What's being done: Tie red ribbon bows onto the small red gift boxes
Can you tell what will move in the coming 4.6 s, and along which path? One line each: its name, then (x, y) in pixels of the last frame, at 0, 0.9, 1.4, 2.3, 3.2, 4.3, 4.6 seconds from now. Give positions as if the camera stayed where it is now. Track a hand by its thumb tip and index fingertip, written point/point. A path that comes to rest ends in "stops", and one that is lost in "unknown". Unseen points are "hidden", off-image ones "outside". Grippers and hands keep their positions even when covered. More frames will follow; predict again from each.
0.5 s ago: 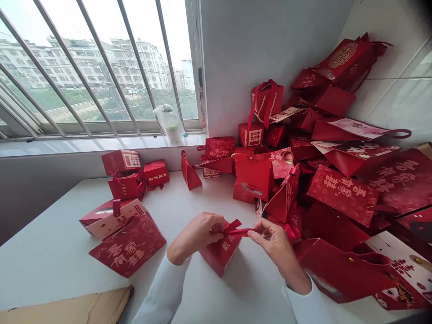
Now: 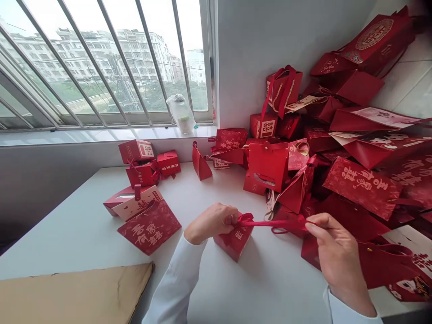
red satin ribbon: (260, 223) (226, 223) (235, 228) (236, 227) (237, 224) (241, 226) (241, 228)
left hand: (227, 226)/(235, 229) (185, 210)/(188, 216) (226, 231)/(227, 232) (225, 223)/(228, 228) (225, 226)/(216, 241) (232, 225)/(222, 239) (236, 226)/(223, 240)
right hand: (308, 221)/(313, 226) (249, 231)/(247, 222) (242, 233)/(240, 228) (249, 222)/(245, 227) (248, 221)/(242, 218) (252, 216)/(247, 210) (246, 223)/(247, 223)

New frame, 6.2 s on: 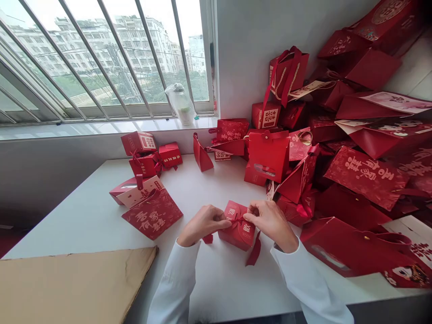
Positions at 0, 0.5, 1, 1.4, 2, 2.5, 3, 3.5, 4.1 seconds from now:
small red gift box: (238, 226) (240, 226) (239, 229) (238, 229) (240, 227) (241, 231) (242, 236) (243, 229) (242, 234)
red satin ribbon: (238, 218) (239, 221) (242, 216) (241, 215) (251, 215) (246, 211) (234, 219) (245, 215) (237, 216)
left hand: (231, 223)/(219, 229) (232, 231)/(223, 237) (243, 215)/(243, 218) (242, 217)/(245, 215) (242, 221)/(248, 221) (244, 220)/(241, 212) (242, 219)/(240, 208) (239, 220)/(238, 223) (239, 220)/(241, 217)
right hand: (249, 215)/(250, 221) (248, 215)/(251, 221) (248, 214)/(251, 221) (246, 216)/(249, 220) (264, 210)/(256, 206) (251, 196)/(245, 198) (237, 210)/(227, 214) (250, 223)/(248, 211) (239, 214)/(229, 200)

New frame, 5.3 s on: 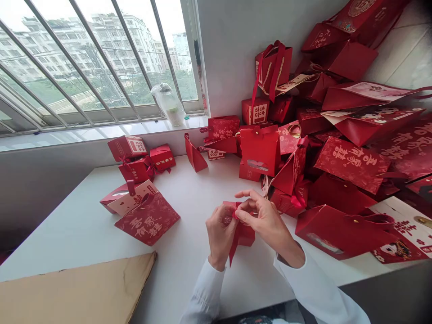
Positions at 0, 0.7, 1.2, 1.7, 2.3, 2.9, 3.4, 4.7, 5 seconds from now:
left hand: (238, 213)/(237, 215) (238, 214)/(239, 208) (228, 212)/(235, 199) (232, 210)/(233, 196) (233, 210)/(237, 203) (231, 210)/(236, 204) (236, 213)/(237, 203) (237, 212)/(226, 196) (238, 211)/(225, 195)
right hand: (238, 211)/(236, 199) (247, 214)/(238, 207) (246, 213)/(238, 214) (244, 213)/(243, 218) (245, 213)/(243, 220) (242, 214)/(242, 219) (243, 214)/(242, 219) (242, 216)/(240, 214) (244, 208)/(238, 208)

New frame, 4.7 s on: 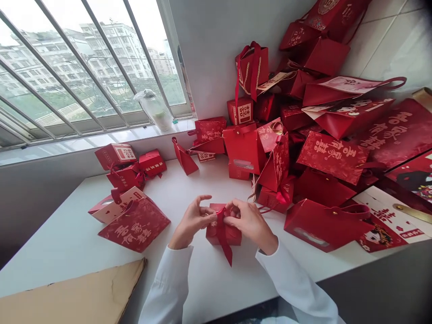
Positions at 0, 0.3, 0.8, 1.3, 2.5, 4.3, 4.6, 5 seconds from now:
red satin ribbon: (221, 216) (220, 214) (222, 213) (224, 205) (224, 210) (222, 213) stops
left hand: (221, 214)/(213, 198) (222, 213)/(211, 197) (224, 221)/(213, 199) (224, 222)/(224, 216) (224, 213)/(220, 216) unknown
right hand: (227, 218)/(225, 215) (228, 209)/(222, 209) (228, 213)/(225, 204) (222, 192)/(220, 183) (228, 213)/(227, 210) (228, 215)/(221, 212) (228, 214)/(226, 216) (228, 214)/(227, 215)

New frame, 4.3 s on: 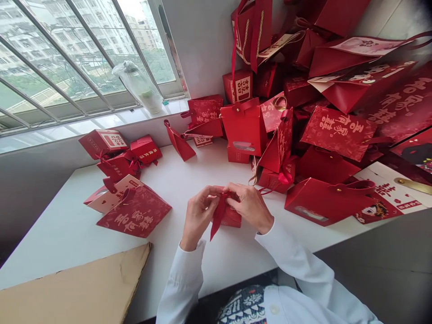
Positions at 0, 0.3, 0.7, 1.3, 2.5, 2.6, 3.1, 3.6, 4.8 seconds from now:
red satin ribbon: (223, 197) (223, 196) (224, 197) (223, 197) (221, 200) (220, 201) (222, 200) (214, 208) (225, 202)
right hand: (230, 198)/(222, 196) (230, 198)/(227, 199) (230, 197)/(228, 199) (228, 198)/(225, 196) (238, 193)/(243, 199) (236, 193)/(240, 198) (235, 195)/(238, 201) (221, 203)/(215, 205) (241, 195)/(238, 195)

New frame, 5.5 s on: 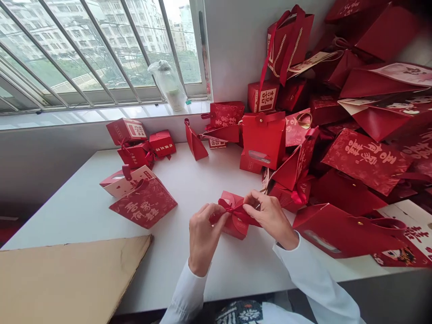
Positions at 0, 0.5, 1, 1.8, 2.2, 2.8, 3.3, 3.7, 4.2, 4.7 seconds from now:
left hand: (228, 213)/(228, 217) (225, 216)/(231, 217) (226, 211)/(226, 222) (232, 212)/(234, 209) (227, 214)/(230, 213) (217, 232)/(217, 247) (213, 225)/(211, 237) (224, 204)/(223, 213) (217, 203)/(223, 209) (215, 207)/(221, 212)
right hand: (248, 205)/(245, 209) (246, 204)/(245, 209) (239, 201)/(245, 203) (236, 202)/(233, 194) (238, 201)/(236, 193) (239, 199)/(238, 192) (238, 201)/(237, 194) stops

